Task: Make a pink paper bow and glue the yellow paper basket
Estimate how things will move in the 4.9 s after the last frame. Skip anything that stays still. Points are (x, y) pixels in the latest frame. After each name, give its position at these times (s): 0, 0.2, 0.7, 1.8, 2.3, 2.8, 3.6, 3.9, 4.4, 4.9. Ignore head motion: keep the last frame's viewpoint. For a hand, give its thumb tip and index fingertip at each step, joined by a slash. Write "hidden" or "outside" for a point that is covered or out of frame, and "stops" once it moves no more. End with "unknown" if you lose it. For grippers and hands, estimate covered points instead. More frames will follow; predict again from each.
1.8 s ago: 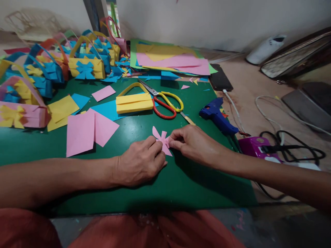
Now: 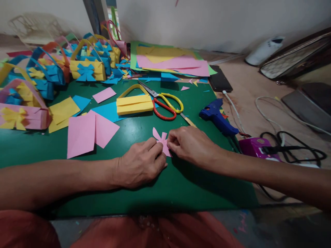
left hand: (167, 161)/(161, 157) (168, 161)/(160, 158) (167, 161)/(161, 158) (168, 162)/(161, 158) (167, 162)/(160, 158) (168, 155)/(169, 156) (160, 146)/(155, 147) (167, 157)/(163, 150) (165, 149)/(159, 155) (169, 152)/(160, 156)
right hand: (174, 143)/(174, 149) (174, 143)/(172, 147) (172, 143)/(169, 149) (177, 144)/(169, 146) (180, 149)/(175, 144) (187, 133)/(182, 134) (177, 156)/(175, 152) (181, 148)/(179, 150) (184, 145)/(180, 146) (173, 150)/(170, 153)

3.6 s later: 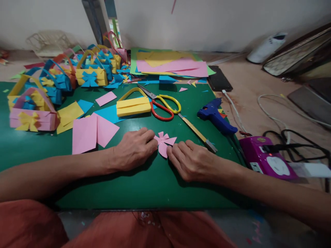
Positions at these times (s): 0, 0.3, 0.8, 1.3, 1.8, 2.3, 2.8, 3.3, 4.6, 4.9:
left hand: (157, 144)/(152, 146) (164, 155)/(161, 149) (161, 147)/(156, 153) (165, 150)/(157, 155) (165, 155)/(159, 155) (169, 159)/(161, 155) (166, 150)/(161, 157) (167, 156)/(166, 155) (166, 151)/(164, 153) (165, 146)/(163, 153)
right hand: (173, 154)/(172, 151) (177, 147)/(176, 149) (179, 143)/(177, 145) (170, 148)/(167, 151) (170, 146)/(167, 148) (177, 160)/(173, 158) (174, 144)/(172, 149) (169, 147)/(172, 156) (169, 147)/(171, 152) (169, 147)/(170, 151)

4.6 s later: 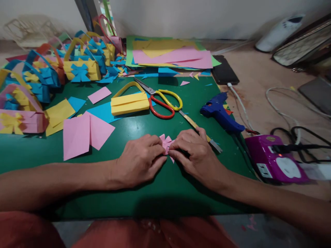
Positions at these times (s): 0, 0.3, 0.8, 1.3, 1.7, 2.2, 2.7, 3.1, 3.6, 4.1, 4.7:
left hand: (165, 153)/(164, 155) (164, 148)/(163, 155) (164, 152)/(162, 156) (163, 152)/(161, 156) (164, 152)/(161, 156) (163, 151)/(161, 156) (164, 151)/(161, 156) (164, 151)/(163, 155) (161, 134)/(165, 136) (157, 136)/(159, 141) (163, 143)/(164, 139)
right hand: (169, 148)/(171, 153) (169, 148)/(170, 152) (170, 151)/(167, 150) (172, 150)/(167, 151) (173, 151)/(166, 152) (173, 150)/(166, 151) (171, 150)/(165, 149) (173, 151)/(164, 149) (162, 154)/(165, 149) (173, 148)/(167, 147) (183, 141)/(181, 142)

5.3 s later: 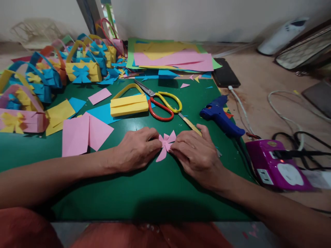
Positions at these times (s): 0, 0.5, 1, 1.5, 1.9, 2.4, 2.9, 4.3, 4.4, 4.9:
left hand: (159, 146)/(159, 147) (158, 149)/(157, 150) (160, 149)/(160, 150) (161, 151)/(163, 149) (161, 151)/(161, 149) (156, 147)/(163, 148) (159, 150)/(162, 149) (167, 152)/(164, 145) stops
right hand: (173, 145)/(172, 151) (170, 150)/(169, 150) (171, 149)/(171, 152) (171, 149)/(171, 152) (173, 149)/(168, 150) (172, 163)/(165, 157) (170, 150)/(172, 150) (178, 149)/(169, 149) (176, 148)/(169, 148) (176, 148)/(170, 145)

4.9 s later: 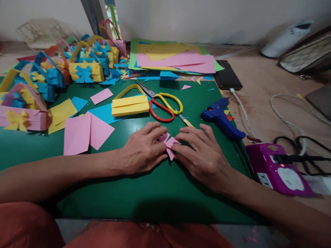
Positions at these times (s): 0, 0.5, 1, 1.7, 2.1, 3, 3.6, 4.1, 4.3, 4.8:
left hand: (167, 152)/(163, 148) (165, 154)/(165, 147) (162, 156)/(164, 149) (163, 156)/(160, 152) (164, 155)/(159, 153) (163, 154)/(159, 152) (164, 154)/(160, 152) (162, 155)/(161, 150) (162, 159)/(164, 147) (161, 158)/(161, 146)
right hand: (175, 149)/(170, 146) (170, 144)/(168, 148) (169, 142)/(168, 149) (171, 139)/(170, 151) (168, 144)/(171, 152) (169, 142)/(171, 153) (169, 141)/(168, 150) stops

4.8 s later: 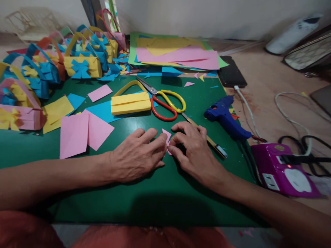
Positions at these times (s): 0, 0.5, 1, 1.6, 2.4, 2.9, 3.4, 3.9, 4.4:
left hand: (163, 159)/(163, 146) (164, 164)/(164, 147) (165, 155)/(166, 143) (168, 171)/(168, 150) (166, 169)/(168, 150) stops
right hand: (172, 143)/(172, 149) (180, 146)/(174, 145) (174, 154)/(171, 150) (176, 151)/(171, 151) (174, 141)/(174, 147) (174, 140)/(175, 147) (174, 140)/(174, 148) (174, 143)/(170, 149) (174, 143)/(168, 150)

